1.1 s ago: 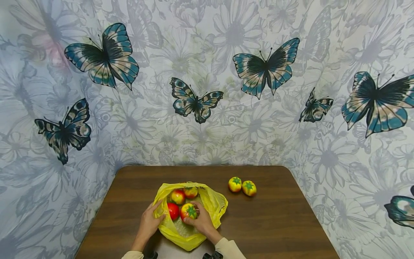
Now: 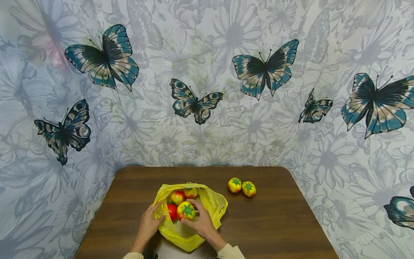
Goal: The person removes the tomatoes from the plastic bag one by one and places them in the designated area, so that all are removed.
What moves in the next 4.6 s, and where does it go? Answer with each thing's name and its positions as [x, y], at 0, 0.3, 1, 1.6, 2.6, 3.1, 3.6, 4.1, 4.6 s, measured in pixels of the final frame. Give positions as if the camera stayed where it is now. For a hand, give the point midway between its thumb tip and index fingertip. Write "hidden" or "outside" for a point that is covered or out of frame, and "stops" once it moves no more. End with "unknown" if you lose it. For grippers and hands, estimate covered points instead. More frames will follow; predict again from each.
red and yellow tomato: [186, 212] [188, 209] [196, 207] [205, 204] [219, 195] [226, 193] [234, 194] [242, 196] [247, 199]
right hand: [183, 211] [184, 209] [192, 206] [202, 203] [218, 195] [225, 192] [234, 193] [241, 195] [247, 198]

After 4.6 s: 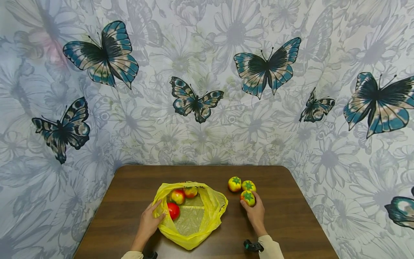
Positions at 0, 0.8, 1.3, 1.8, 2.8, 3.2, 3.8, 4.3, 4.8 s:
red and yellow tomato: [248, 199] [256, 199] [259, 197] stops
right hand: [248, 197] [256, 198] [260, 196] [262, 195] [254, 184] [246, 187] [235, 192] [225, 197] [215, 202]

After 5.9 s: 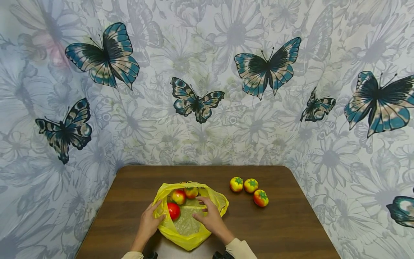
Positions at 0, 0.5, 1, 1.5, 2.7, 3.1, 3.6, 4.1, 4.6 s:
right hand: [193, 207] [182, 212] [175, 213] [171, 215] [171, 215] [174, 214] [176, 217] [178, 217] [180, 216]

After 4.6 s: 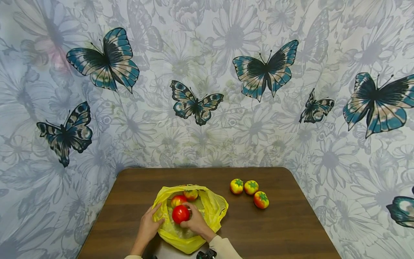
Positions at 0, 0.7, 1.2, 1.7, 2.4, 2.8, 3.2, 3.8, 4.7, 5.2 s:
red and yellow tomato: [180, 214] [185, 211] [187, 209] [189, 206] [191, 204] [194, 202] [198, 199] [206, 198] [217, 196] [226, 195]
right hand: [180, 218] [183, 214] [184, 210] [187, 202] [190, 200] [191, 199] [196, 198] [203, 198] [215, 195] [223, 194]

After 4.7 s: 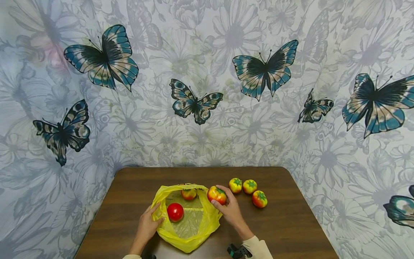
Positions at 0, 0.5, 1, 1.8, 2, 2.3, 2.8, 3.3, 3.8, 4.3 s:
red and yellow tomato: [217, 196] [225, 194] [228, 195] [233, 197] stops
right hand: [214, 195] [222, 194] [226, 195] [231, 196] [232, 197] [233, 198] [233, 198] [232, 199] [235, 196] [235, 188]

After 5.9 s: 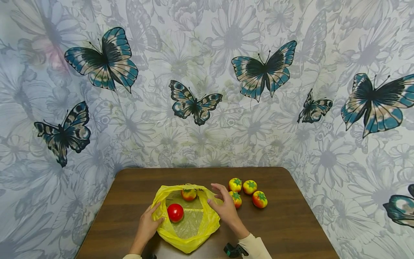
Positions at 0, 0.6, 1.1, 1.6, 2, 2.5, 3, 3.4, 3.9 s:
right hand: [209, 194] [197, 202] [191, 206] [185, 210] [181, 212] [179, 212] stops

